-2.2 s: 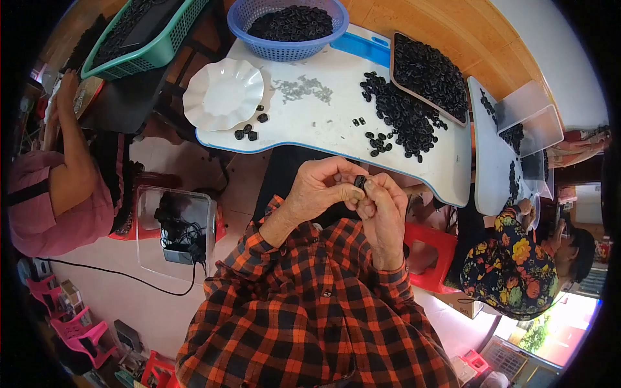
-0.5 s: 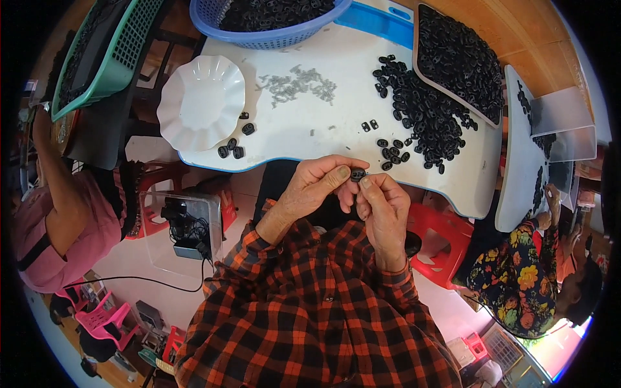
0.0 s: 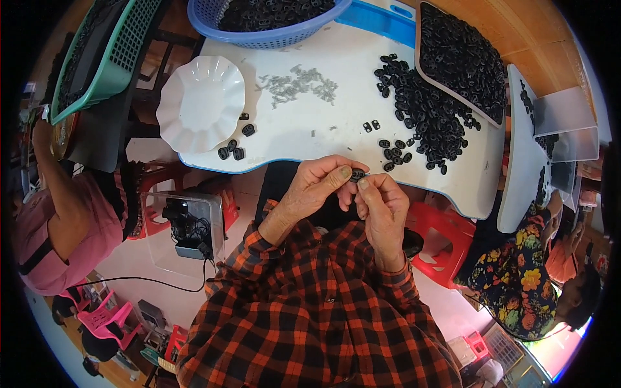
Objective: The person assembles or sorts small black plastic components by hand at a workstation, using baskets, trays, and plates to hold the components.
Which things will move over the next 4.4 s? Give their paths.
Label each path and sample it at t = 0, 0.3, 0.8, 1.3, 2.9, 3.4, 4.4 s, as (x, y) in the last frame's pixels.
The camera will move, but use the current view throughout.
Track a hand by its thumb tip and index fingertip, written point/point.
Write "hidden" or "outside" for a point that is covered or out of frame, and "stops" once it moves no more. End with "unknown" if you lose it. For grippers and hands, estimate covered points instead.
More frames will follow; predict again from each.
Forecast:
left hand: (347, 167)/(363, 169) (350, 177)/(361, 169) (352, 181)/(357, 173) (350, 182)/(357, 172) (312, 121)/(322, 105) (303, 134)/(309, 124) (301, 125)/(310, 116)
right hand: (366, 182)/(360, 187) (366, 178)/(360, 183) (367, 177)/(360, 182) (360, 180)/(357, 187) (322, 195)/(326, 194) stops

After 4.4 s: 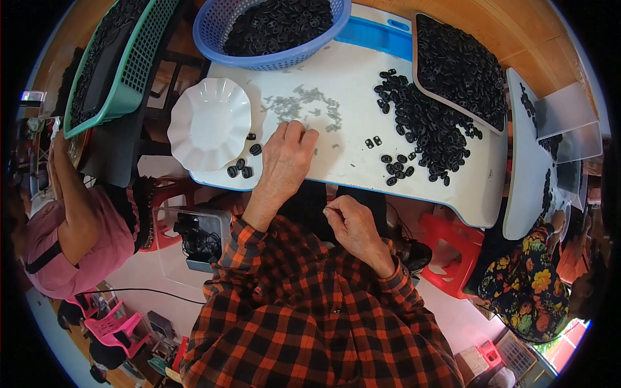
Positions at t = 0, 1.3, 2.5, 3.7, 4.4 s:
left hand: (306, 143)/(313, 134) (311, 140)/(315, 132) (347, 194)/(355, 194) (336, 182)/(341, 174) (331, 176)/(340, 176)
right hand: (329, 211)/(335, 209) (330, 211)/(335, 209) (359, 196)/(363, 192) (374, 150)/(371, 140) (372, 149)/(371, 144)

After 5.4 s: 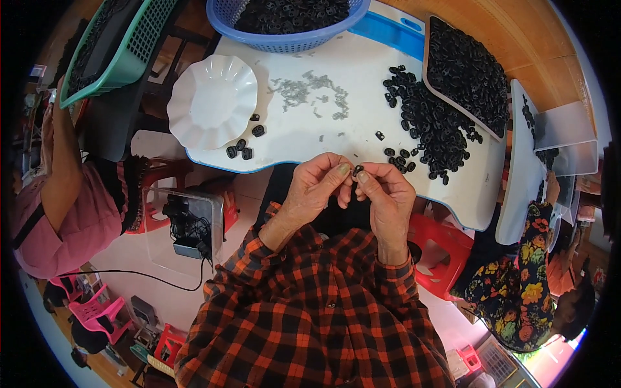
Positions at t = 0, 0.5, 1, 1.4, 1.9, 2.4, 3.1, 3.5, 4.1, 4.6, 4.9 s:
small black slotted plastic insert: (357, 171) (355, 172) (356, 174) (354, 172) (358, 171) (357, 174) (357, 174) (359, 176) (370, 178) (379, 185) (393, 188)
left hand: (342, 165)/(351, 172) (341, 166)/(351, 171) (344, 170)/(349, 174) (345, 169)/(348, 175) (346, 171)/(350, 170) (347, 172)/(347, 172) (348, 170)/(349, 173) (350, 173)/(350, 176) (357, 176)/(361, 178) (366, 181)/(367, 182) (376, 169)/(377, 165)
right hand: (364, 174)/(362, 167) (363, 177)/(361, 169) (359, 180)/(363, 174) (358, 178)/(363, 175) (364, 175)/(363, 171) (360, 180)/(363, 175) (367, 178)/(365, 169) (362, 181)/(363, 176) (374, 183)/(371, 178) (377, 188)/(376, 187) (391, 190)/(390, 190)

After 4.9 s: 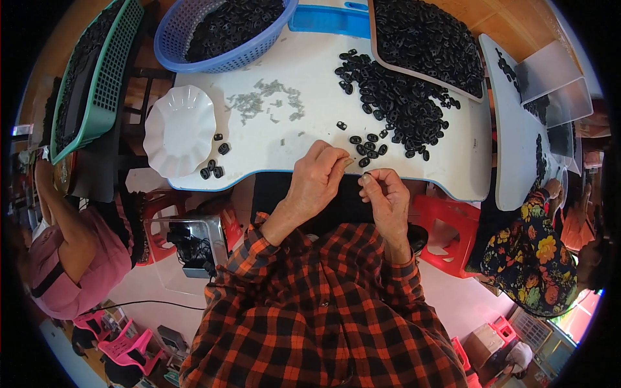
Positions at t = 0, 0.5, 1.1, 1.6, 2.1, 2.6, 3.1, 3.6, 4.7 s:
small black slotted plastic insert: (366, 175) (371, 174) (372, 174) (373, 171) (374, 168) (375, 165) (365, 164) (361, 164) (353, 170)
black oval plastic shell: (362, 149) (362, 149) (363, 153) (362, 149) (360, 150) (358, 167) (356, 173) (349, 165) (339, 165)
left hand: (345, 159)/(345, 155) (346, 150)/(358, 138) (357, 157)/(358, 149) (355, 153)/(361, 142) (357, 156)/(358, 146) (356, 170)/(356, 166) (352, 182)/(353, 166) (348, 176)/(349, 155) (338, 176)/(343, 155)
right hand: (366, 177)/(367, 177) (371, 178)/(371, 177) (371, 178)/(371, 177) (372, 177)/(372, 177) (373, 176)/(372, 177) (379, 169)/(380, 167) (369, 171)/(370, 167) (361, 172)/(363, 169) (357, 176)/(359, 169)

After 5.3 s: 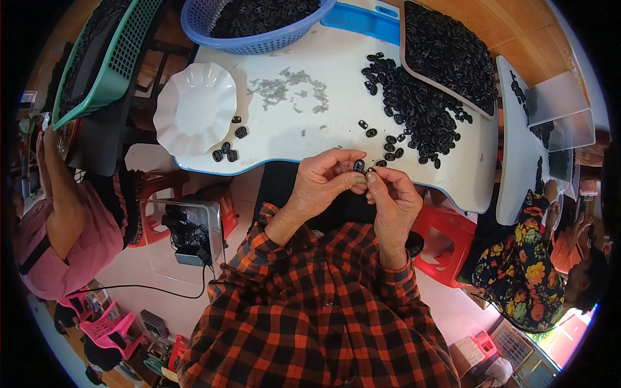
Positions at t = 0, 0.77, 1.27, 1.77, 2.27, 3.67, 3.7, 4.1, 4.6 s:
black oval plastic shell: (359, 166) (359, 173) (357, 174) (355, 176) (353, 175) (348, 178) stops
left hand: (358, 177)/(362, 155) (356, 179)/(362, 163) (355, 182)/(360, 167) (353, 186)/(358, 169) (351, 186)/(356, 166) (345, 188)/(352, 173) stops
right hand: (376, 175)/(375, 170) (369, 178)/(371, 174) (368, 179)/(368, 174) (365, 179)/(362, 178) (364, 178)/(361, 180) (357, 181)/(355, 182) stops

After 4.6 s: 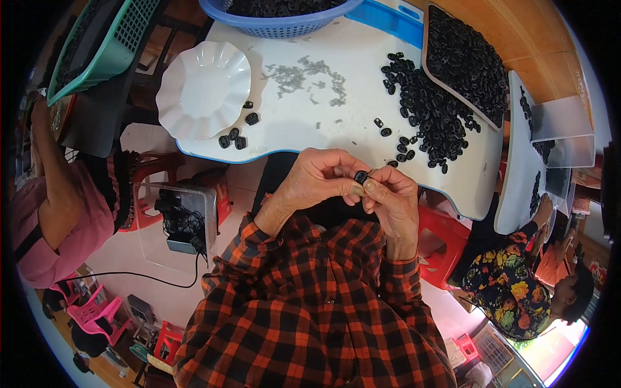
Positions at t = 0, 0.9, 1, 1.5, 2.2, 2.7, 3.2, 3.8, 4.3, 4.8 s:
black oval plastic shell: (361, 178) (360, 185) (360, 185) (355, 194) (349, 158) hidden hidden hidden hidden hidden
black oval plastic shell: (386, 132) (386, 132) (386, 132) (386, 132) (386, 132) (386, 132) (388, 133) (373, 145) (358, 157) (355, 166)
left hand: (357, 186)/(365, 171) (357, 192)/(364, 179) (358, 192)/(365, 179) (353, 202)/(361, 191) (350, 169)/(356, 153) (290, 6)/outside (383, 136)/(384, 128) (380, 146)/(381, 140) (355, 167)/(362, 147) (353, 175)/(361, 158)
right hand: (370, 183)/(368, 182) (366, 189)/(369, 187) (366, 190)/(370, 187) (358, 195)/(363, 195) (366, 178)/(362, 177) (362, 181)/(359, 181) (362, 181)/(361, 180) (365, 180)/(364, 179) (375, 172)/(373, 169) (365, 171)/(362, 169)

